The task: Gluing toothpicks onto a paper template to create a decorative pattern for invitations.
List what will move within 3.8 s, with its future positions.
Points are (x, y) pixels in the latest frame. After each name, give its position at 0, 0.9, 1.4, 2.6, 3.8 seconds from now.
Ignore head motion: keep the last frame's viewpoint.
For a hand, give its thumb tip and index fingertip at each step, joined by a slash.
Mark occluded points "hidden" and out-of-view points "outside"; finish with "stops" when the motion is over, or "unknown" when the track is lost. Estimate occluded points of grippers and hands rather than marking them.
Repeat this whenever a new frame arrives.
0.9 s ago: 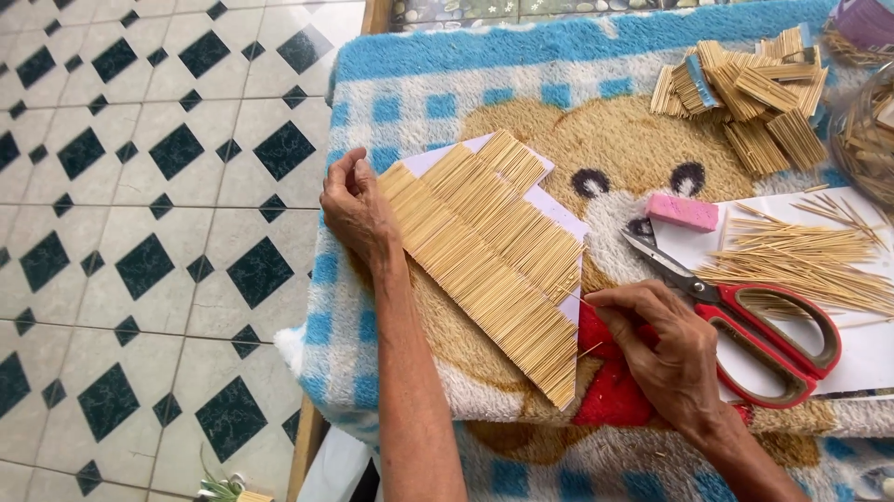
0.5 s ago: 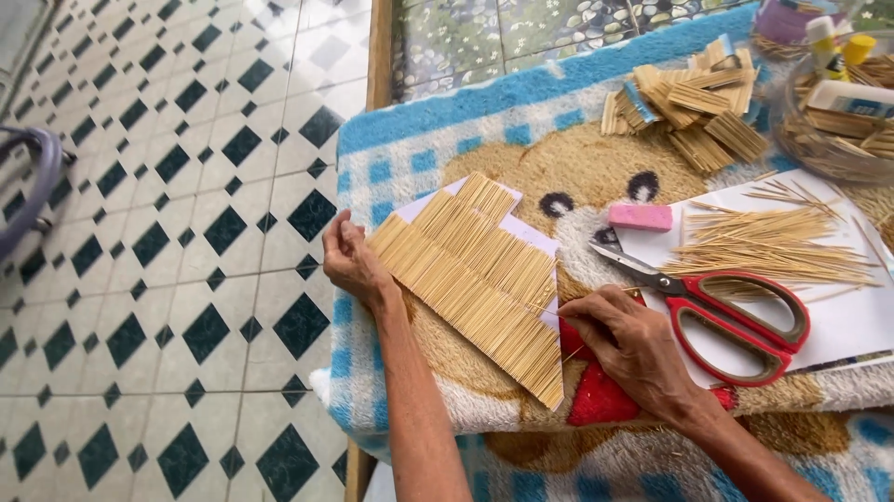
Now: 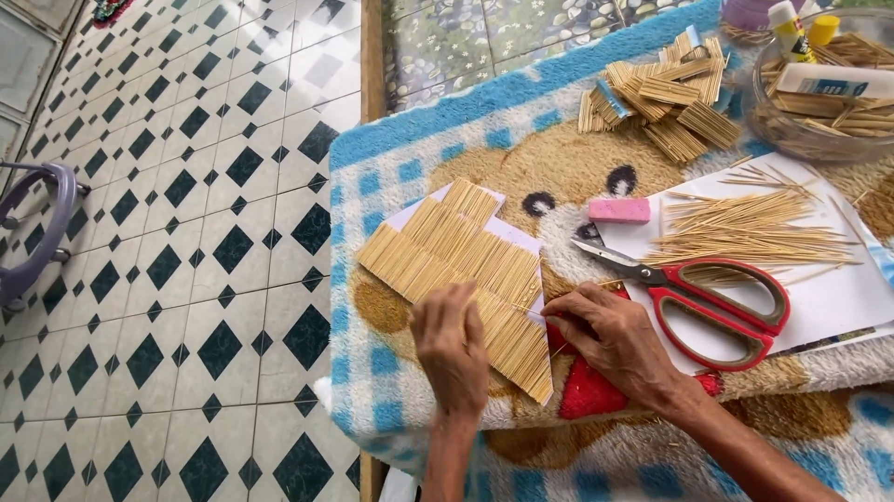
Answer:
single wooden toothpick: (534, 312) (536, 312) (536, 311) (538, 307) (553, 323)
left hand: (469, 299)/(468, 281) (538, 355)/(529, 311) (537, 352)/(528, 309) (542, 345)/(529, 304) (546, 356)/(534, 317)
right hand: (552, 318)/(543, 310) (551, 320)/(546, 314) (552, 318)/(546, 313) (553, 316)/(550, 312) (866, 66)/(871, 52)

